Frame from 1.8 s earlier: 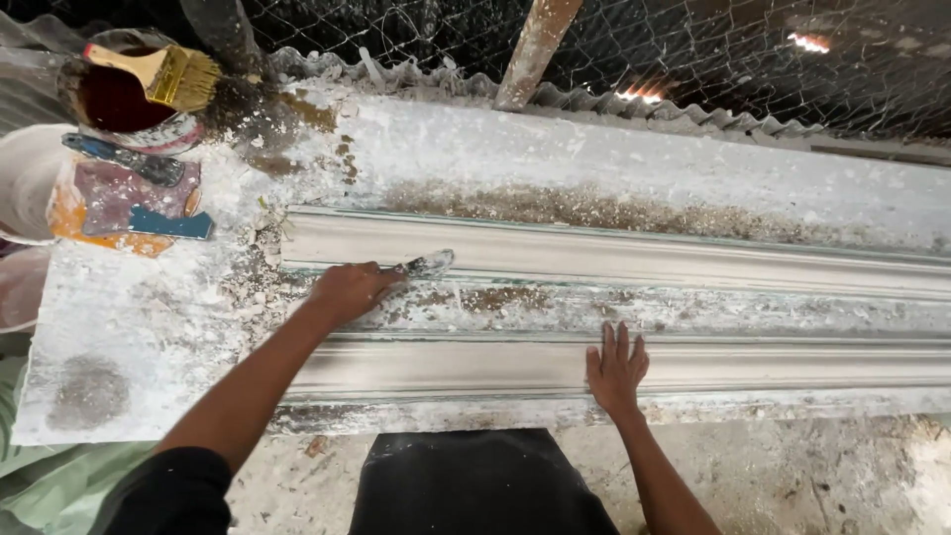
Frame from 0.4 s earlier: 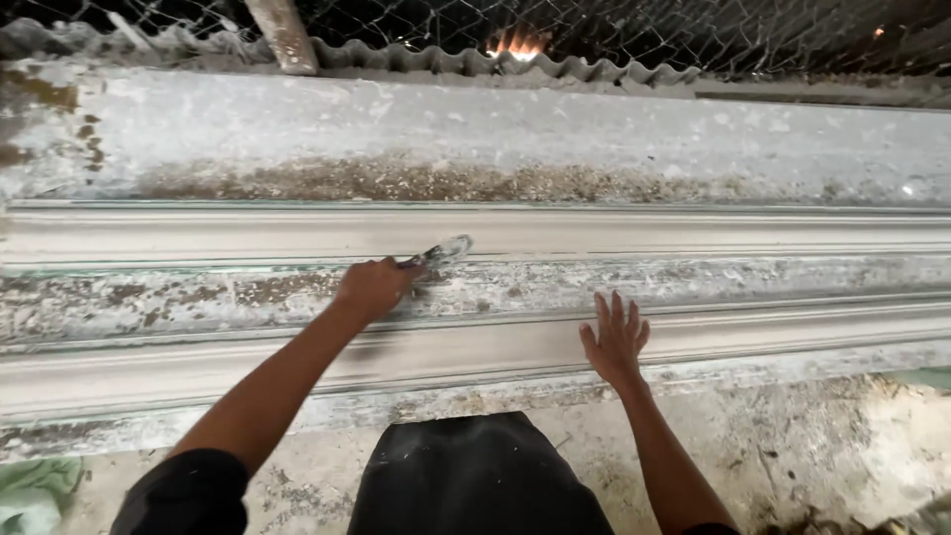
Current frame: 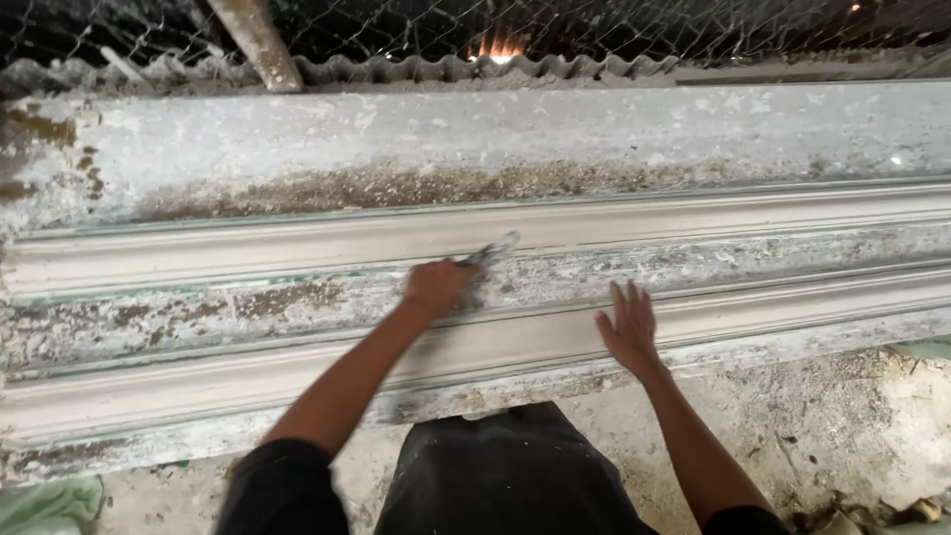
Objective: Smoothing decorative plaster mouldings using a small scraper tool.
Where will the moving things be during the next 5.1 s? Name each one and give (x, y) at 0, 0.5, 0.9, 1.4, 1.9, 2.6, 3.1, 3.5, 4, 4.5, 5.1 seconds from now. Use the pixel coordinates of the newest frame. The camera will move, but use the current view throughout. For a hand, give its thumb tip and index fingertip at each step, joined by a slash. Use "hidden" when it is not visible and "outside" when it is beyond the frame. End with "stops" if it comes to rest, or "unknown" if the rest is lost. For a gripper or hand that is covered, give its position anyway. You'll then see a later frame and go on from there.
small metal scraper: (489, 251) (648, 243) (652, 237) (782, 231) (933, 215) outside outside outside (837, 363) outside outside
left hand: (461, 283)/(476, 267) (626, 268)/(635, 260) (627, 261)/(639, 252) (778, 249)/(758, 256) (915, 240)/(922, 224) outside outside outside (845, 382)/(823, 370) outside outside
right hand: (596, 313)/(614, 281) (720, 284)/(728, 261) (763, 298)/(776, 273) (910, 313)/(922, 276) outside outside outside outside outside (722, 377)/(708, 370) (429, 382)/(425, 384)

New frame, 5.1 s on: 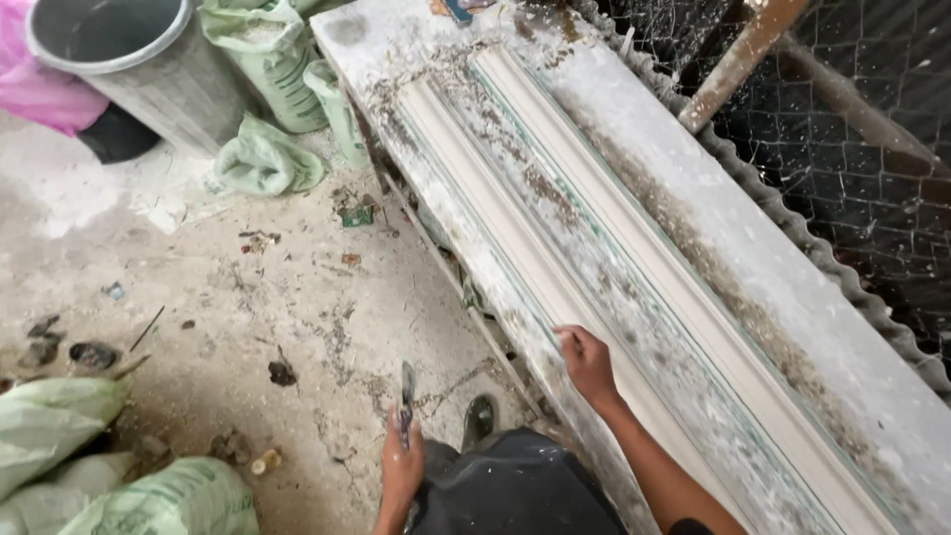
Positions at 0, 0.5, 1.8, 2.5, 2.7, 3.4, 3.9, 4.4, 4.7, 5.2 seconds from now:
small metal scraper: (406, 406) (455, 171) (424, 72) (440, 79) (453, 76) (492, 148) (479, 139) (477, 146) (468, 130) (483, 138)
left hand: (415, 424)/(394, 404) (456, 199)/(453, 192) (407, 85)/(414, 86) (426, 90)/(440, 104) (436, 84)/(440, 90) (481, 143)/(486, 147) (454, 113)/(478, 128) (461, 130)/(477, 137) (447, 99)/(471, 119) (463, 112)/(483, 127)
right hand: (568, 330)/(558, 332) (443, 214)/(463, 175) (427, 79)/(432, 75) (438, 88)/(444, 96) (437, 125)/(437, 132) (538, 304)/(589, 339) (539, 307)/(594, 345) (543, 298)/(596, 338) (536, 298)/(592, 339) (538, 298)/(590, 351)

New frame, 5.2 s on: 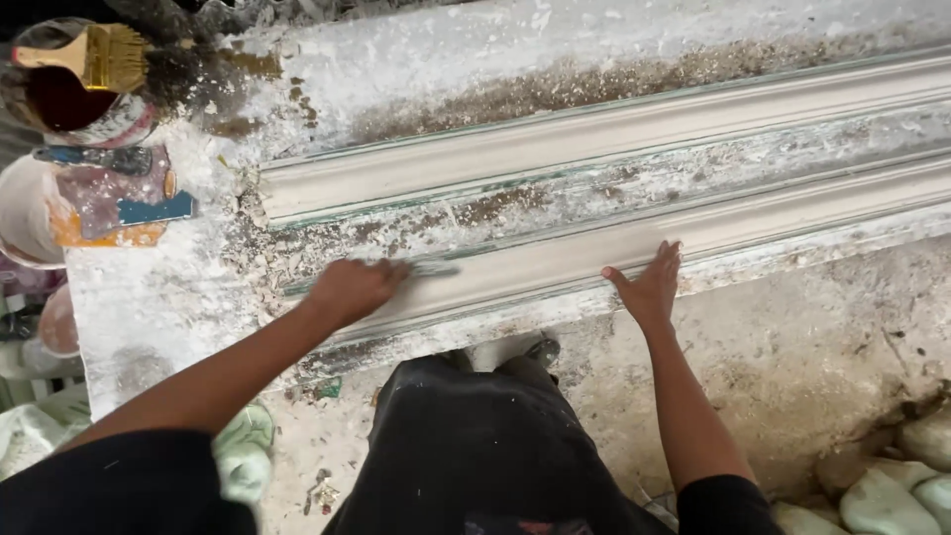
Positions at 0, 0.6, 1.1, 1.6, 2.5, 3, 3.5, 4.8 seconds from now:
small metal scraper: (422, 269) (439, 261) (492, 241) (504, 236) (548, 231) (574, 222) (637, 216) (833, 195)
left hand: (378, 281)/(407, 263) (383, 277)/(413, 253) (472, 251)/(480, 239) (486, 245)/(492, 234) (513, 237)/(541, 223) (562, 226)/(554, 230) (622, 220)/(629, 213) (816, 211)/(797, 209)
right hand: (604, 272)/(671, 243) (604, 269)/(667, 242) (607, 271)/(670, 243) (605, 274)/(669, 245) (607, 273)/(673, 244) (606, 274)/(672, 247) (607, 270)/(674, 243) (765, 238)/(829, 211)

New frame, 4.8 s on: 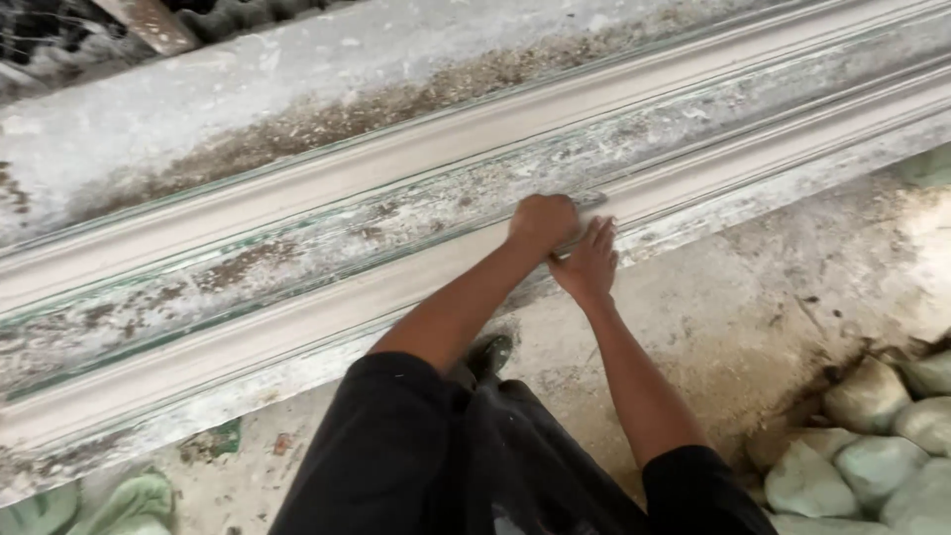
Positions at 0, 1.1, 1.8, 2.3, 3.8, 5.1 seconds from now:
small metal scraper: (585, 204) (421, 247) (599, 172) (653, 175) (673, 151) (797, 121)
left hand: (572, 222)/(558, 221) (399, 267)/(418, 242) (576, 182)/(588, 162) (607, 188)/(636, 175) (672, 157)/(661, 135) (761, 137)/(779, 115)
right hand: (545, 252)/(607, 215) (540, 255)/(602, 223) (627, 231)/(649, 191) (710, 189)/(767, 152) (721, 186)/(772, 159) (857, 140)/(910, 106)

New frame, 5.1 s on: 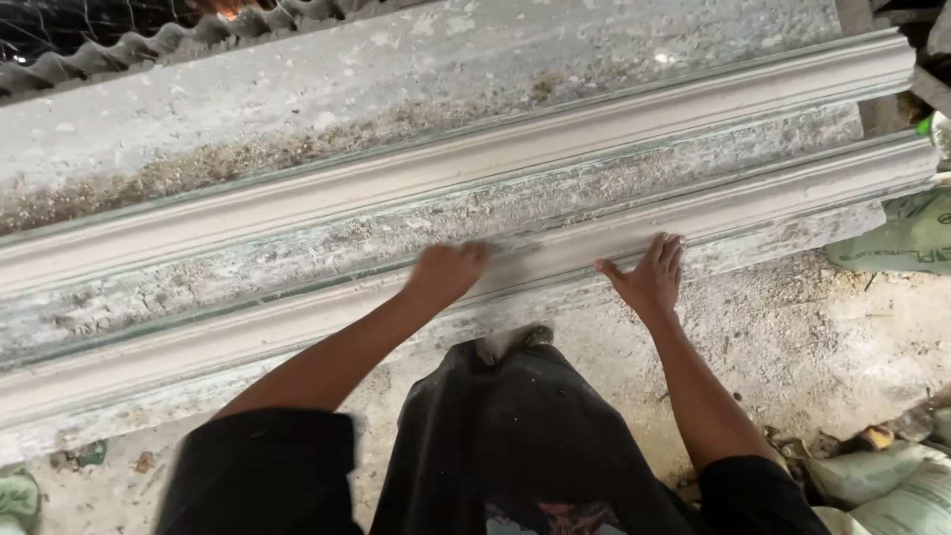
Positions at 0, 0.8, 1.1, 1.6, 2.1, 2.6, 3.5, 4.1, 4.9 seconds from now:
small metal scraper: (501, 248) (461, 259) (623, 226) (553, 237) (553, 219) (646, 193) (633, 207) (644, 209) (668, 205)
left hand: (458, 262)/(483, 240) (416, 272)/(439, 253) (579, 236)/(584, 226) (517, 252)/(526, 233) (533, 237)/(534, 224) (633, 216)/(627, 201) (587, 231)/(612, 202) (609, 227)/(620, 205) (652, 220)/(649, 211)
right hand: (597, 265)/(666, 232) (599, 263)/(670, 232) (597, 265)/(671, 233) (601, 262)/(670, 234) (729, 227)/(758, 200) (738, 222)/(801, 181) (740, 222)/(816, 186) (749, 223)/(816, 186) (759, 219)/(814, 184)

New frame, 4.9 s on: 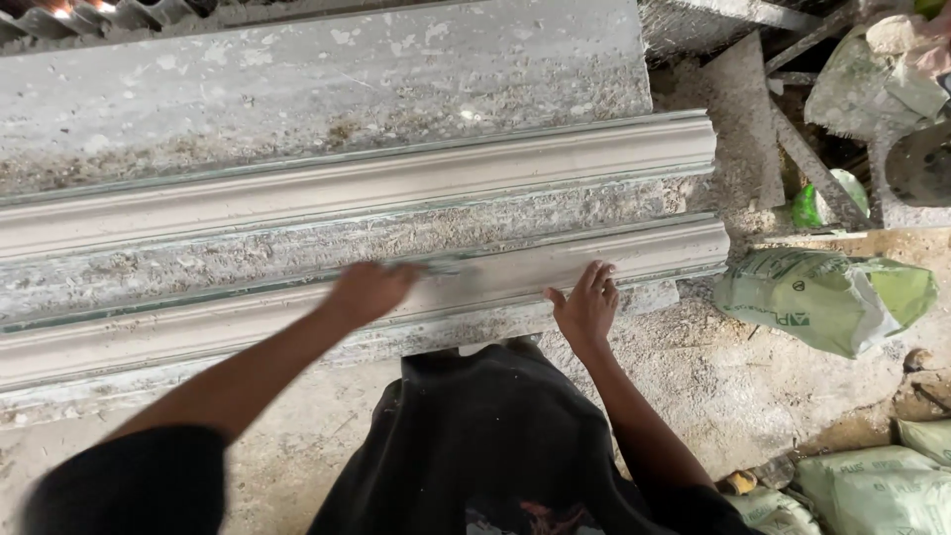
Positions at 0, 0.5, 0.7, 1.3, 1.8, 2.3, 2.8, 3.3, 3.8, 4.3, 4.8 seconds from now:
small metal scraper: (437, 267) (429, 267) (524, 253) (521, 255) (543, 258) (511, 245) (530, 227) (562, 227) (577, 230) (572, 228) (667, 217)
left hand: (413, 283)/(420, 271) (388, 275)/(405, 261) (491, 261)/(494, 248) (481, 270)/(494, 251) (536, 293)/(538, 294) (483, 263)/(491, 239) (508, 243)/(520, 232) (526, 240)/(540, 229) (546, 247)/(561, 234) (542, 242)/(562, 226) (631, 223)/(657, 216)
right hand: (547, 286)/(602, 258) (549, 290)/(601, 262) (553, 289)/(603, 259) (671, 259)/(673, 281) (719, 226)/(716, 231) (689, 238)/(723, 229) (682, 248)/(723, 227) (682, 247)/(725, 226) (678, 253)/(722, 227) (683, 248)/(723, 229) (676, 253)/(719, 227)

